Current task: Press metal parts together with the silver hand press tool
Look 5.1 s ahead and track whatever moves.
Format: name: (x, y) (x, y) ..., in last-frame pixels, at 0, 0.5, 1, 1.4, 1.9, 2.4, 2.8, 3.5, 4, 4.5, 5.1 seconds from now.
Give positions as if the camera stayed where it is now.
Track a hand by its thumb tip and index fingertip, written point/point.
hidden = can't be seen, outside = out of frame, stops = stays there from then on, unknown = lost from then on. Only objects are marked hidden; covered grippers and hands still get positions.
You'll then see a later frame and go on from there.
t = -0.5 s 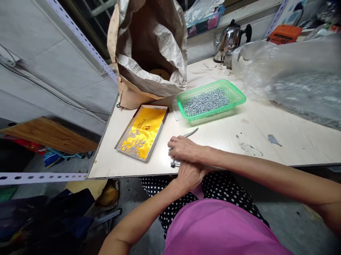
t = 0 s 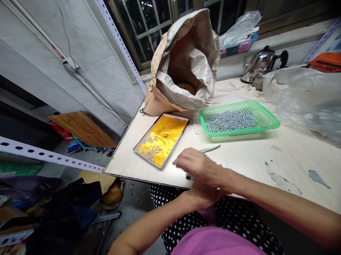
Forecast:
silver hand press tool: (198, 161) (198, 166) (198, 166) (199, 166) (200, 166) (199, 171) (199, 172) (204, 170) (210, 171) (211, 173) (196, 170)
left hand: (225, 188)/(228, 172) (156, 140)/(157, 141) (159, 139)/(160, 141) (191, 167)/(187, 167) (196, 171)/(188, 174) (200, 182)/(188, 181) (200, 183)/(188, 183) (204, 179)/(203, 166) (208, 178)/(208, 164) (209, 177)/(205, 172) (192, 166)/(185, 170)
right hand: (186, 163)/(178, 163) (220, 149)/(213, 138) (212, 175)/(206, 167) (212, 173)/(207, 168) (213, 175)/(209, 168) (212, 176)/(209, 173) (211, 180)/(207, 153) (210, 178)/(205, 157) (219, 177)/(217, 167) (220, 177)/(218, 180) (212, 170)/(210, 171)

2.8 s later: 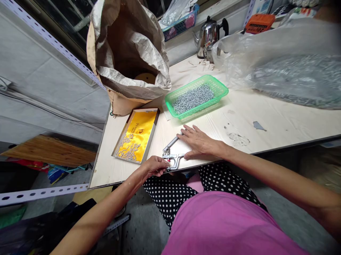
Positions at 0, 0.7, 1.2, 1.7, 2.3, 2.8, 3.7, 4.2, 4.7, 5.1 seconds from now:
silver hand press tool: (174, 156) (177, 153) (183, 151) (184, 153) (172, 155) (168, 150) (168, 149) stops
left hand: (175, 165)/(166, 168) (178, 160)/(176, 149) (183, 158)/(181, 146) (183, 157)/(179, 154) (166, 152)/(162, 158) (161, 156)/(160, 160) (136, 145)/(138, 148) (136, 148)/(138, 148) (156, 152)/(155, 153) (155, 157)/(155, 157)
right hand: (185, 158)/(177, 136) (184, 157)/(175, 141) (191, 153)/(188, 146) (191, 153)/(190, 156) (184, 150)/(184, 151) (179, 146)/(179, 147) stops

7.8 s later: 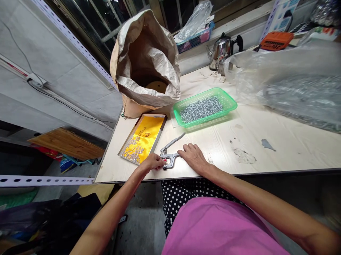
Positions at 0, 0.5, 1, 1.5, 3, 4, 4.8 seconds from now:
silver hand press tool: (170, 156) (171, 158) (171, 161) (174, 162) (182, 154) (170, 162) (166, 163)
left hand: (171, 163)/(162, 167) (171, 165)/(163, 170) (171, 169)/(164, 176) (173, 170)/(168, 176) (185, 159)/(181, 151) (201, 171)/(196, 158) (136, 152)/(138, 151)
right hand: (183, 154)/(181, 155) (181, 156)/(181, 156) (172, 143)/(173, 145) (179, 144)/(180, 146) (189, 157)/(188, 150) (175, 143)/(175, 143) (164, 131)/(166, 134)

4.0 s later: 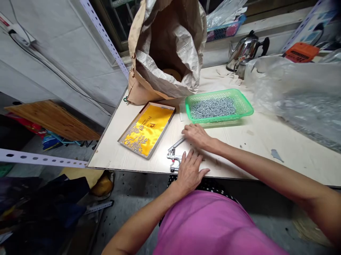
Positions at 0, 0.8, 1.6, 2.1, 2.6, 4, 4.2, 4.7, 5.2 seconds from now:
silver hand press tool: (176, 156) (176, 158) (179, 156) (180, 156) (180, 157) (181, 155) (187, 154) (190, 152) (189, 149)
left hand: (209, 169)/(204, 156) (140, 140)/(142, 140) (165, 148)/(165, 150) (180, 160)/(173, 164) (179, 163)/(172, 169) (175, 162)/(172, 164) (186, 162)/(186, 149) (191, 157)/(189, 148) (190, 152)/(187, 149)
right hand: (183, 137)/(183, 138) (179, 123)/(179, 126) (191, 157)/(192, 159) (195, 157)/(193, 160) (195, 158)/(192, 161) (192, 159)/(193, 149) (192, 159)/(192, 149) (195, 154)/(194, 148) (193, 148)/(195, 149)

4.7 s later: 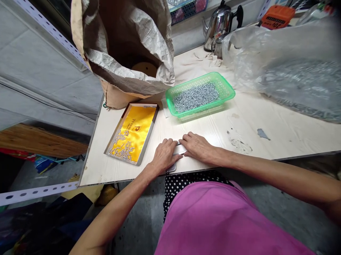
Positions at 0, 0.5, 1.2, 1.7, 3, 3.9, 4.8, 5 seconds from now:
silver hand press tool: (178, 151) (177, 148) (167, 149) (166, 151) stops
left hand: (181, 156)/(177, 146) (178, 150)/(176, 148) (158, 155)/(157, 160) (162, 160)/(157, 164) (131, 150)/(133, 152) (134, 146)/(131, 147) (161, 161)/(158, 163) (166, 161)/(164, 165)
right hand: (184, 152)/(182, 145) (181, 146)/(183, 146) (184, 149)/(176, 145) (184, 146)/(176, 145) (186, 145)/(179, 144) (127, 145)/(130, 145) (177, 153)/(174, 148) (183, 151)/(178, 147)

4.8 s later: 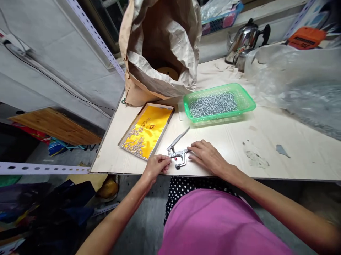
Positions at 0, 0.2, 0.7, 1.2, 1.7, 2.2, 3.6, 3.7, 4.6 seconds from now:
silver hand press tool: (179, 153) (179, 153) (181, 154) (182, 158) (183, 159) (182, 158) (196, 151) (197, 151) (185, 149)
left hand: (174, 159)/(170, 161) (179, 160)/(175, 164) (183, 161)/(178, 167) (187, 167)/(180, 170) (186, 167)/(180, 171) unknown
right hand: (190, 154)/(187, 150) (196, 154)/(191, 149) (198, 151)/(196, 153) (202, 153)/(199, 156) (203, 155)/(200, 158) (195, 160)/(186, 139) (205, 151)/(204, 146) (205, 148)/(204, 146) (184, 156)/(183, 158)

